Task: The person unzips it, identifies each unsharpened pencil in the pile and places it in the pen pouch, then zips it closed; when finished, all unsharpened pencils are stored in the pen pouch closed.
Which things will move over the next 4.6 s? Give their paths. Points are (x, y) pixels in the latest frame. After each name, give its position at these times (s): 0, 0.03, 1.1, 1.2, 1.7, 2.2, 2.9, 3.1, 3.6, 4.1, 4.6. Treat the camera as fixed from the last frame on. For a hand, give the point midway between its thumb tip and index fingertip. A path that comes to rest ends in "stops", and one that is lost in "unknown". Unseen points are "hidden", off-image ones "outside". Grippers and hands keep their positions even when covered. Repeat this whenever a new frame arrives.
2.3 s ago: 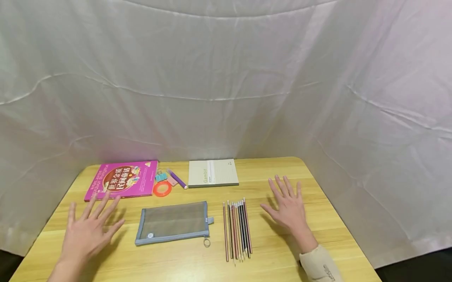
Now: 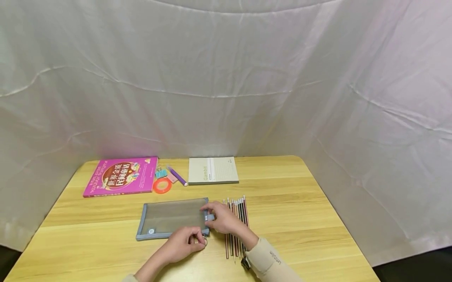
blue-gray mesh pen pouch: (174, 218) (174, 218) (175, 217) (175, 217) (176, 218) (177, 219) (182, 217) (182, 217) (184, 217) (188, 216) (188, 215)
left hand: (206, 246) (206, 246) (203, 244) (203, 244) (199, 245) (196, 245) (183, 244) (178, 245) (165, 245) (152, 245) (148, 245)
right hand: (204, 218) (204, 218) (206, 218) (206, 218) (206, 219) (208, 219) (211, 217) (211, 217) (213, 217) (218, 214) (218, 213)

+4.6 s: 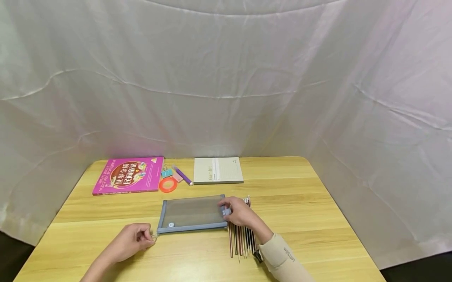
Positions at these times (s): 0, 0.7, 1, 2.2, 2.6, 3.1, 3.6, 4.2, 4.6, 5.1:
left hand: (154, 242) (154, 242) (154, 242) (158, 240) (179, 228) (190, 223) (189, 224) (188, 222) stops

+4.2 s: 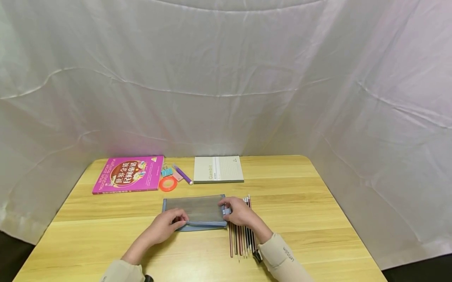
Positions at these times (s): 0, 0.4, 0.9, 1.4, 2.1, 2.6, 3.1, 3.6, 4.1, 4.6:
right hand: (222, 212) (222, 212) (223, 209) (234, 204) (255, 206) (253, 208) (255, 207) (254, 207) (253, 206) (255, 200)

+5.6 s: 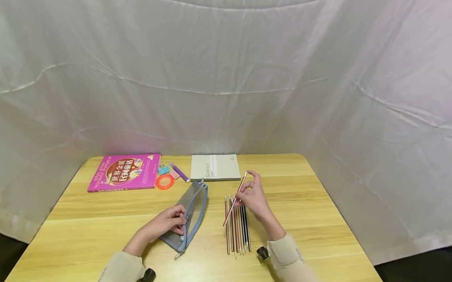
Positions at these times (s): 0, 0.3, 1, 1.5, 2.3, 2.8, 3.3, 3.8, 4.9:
red striped unsharpened pencil: (235, 199) (228, 198) (211, 204) (207, 205) (200, 206) (199, 210) (188, 217) stops
left hand: (187, 220) (189, 220) (193, 218) (193, 215) (194, 213) (197, 213) stops
right hand: (243, 184) (237, 183) (222, 188) (215, 191) (205, 193) (204, 195) (209, 193) (240, 190) (249, 205)

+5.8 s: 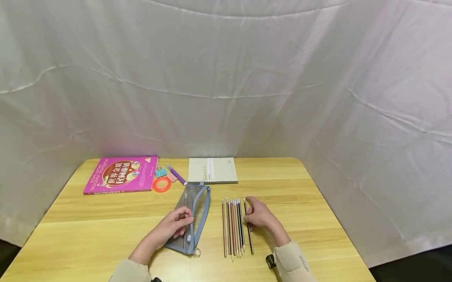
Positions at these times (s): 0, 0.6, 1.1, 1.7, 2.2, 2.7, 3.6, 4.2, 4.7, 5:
black striped unsharpened pencil: (249, 226) (248, 228) (248, 226) (241, 222) (230, 213) (217, 207) (204, 214) stops
left hand: (194, 219) (194, 219) (194, 219) (194, 219) (194, 218) (194, 217) (197, 214) stops
right hand: (247, 208) (247, 211) (248, 208) (245, 202) (236, 196) (226, 191) (212, 199) stops

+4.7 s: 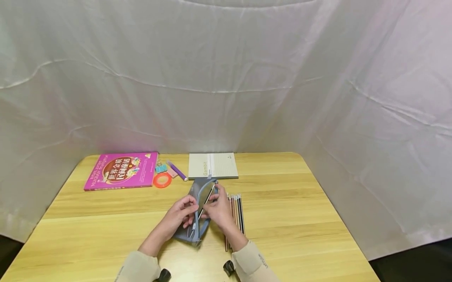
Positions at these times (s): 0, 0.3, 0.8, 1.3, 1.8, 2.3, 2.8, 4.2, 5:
bunch of sharpened pencils: (239, 220) (239, 220) (239, 220) (239, 220) (239, 220) (239, 220) (243, 222) (246, 223) (247, 224)
right hand: (211, 195) (210, 196) (211, 197) (242, 190) (243, 199) (237, 201) (233, 207) (241, 210) (235, 206)

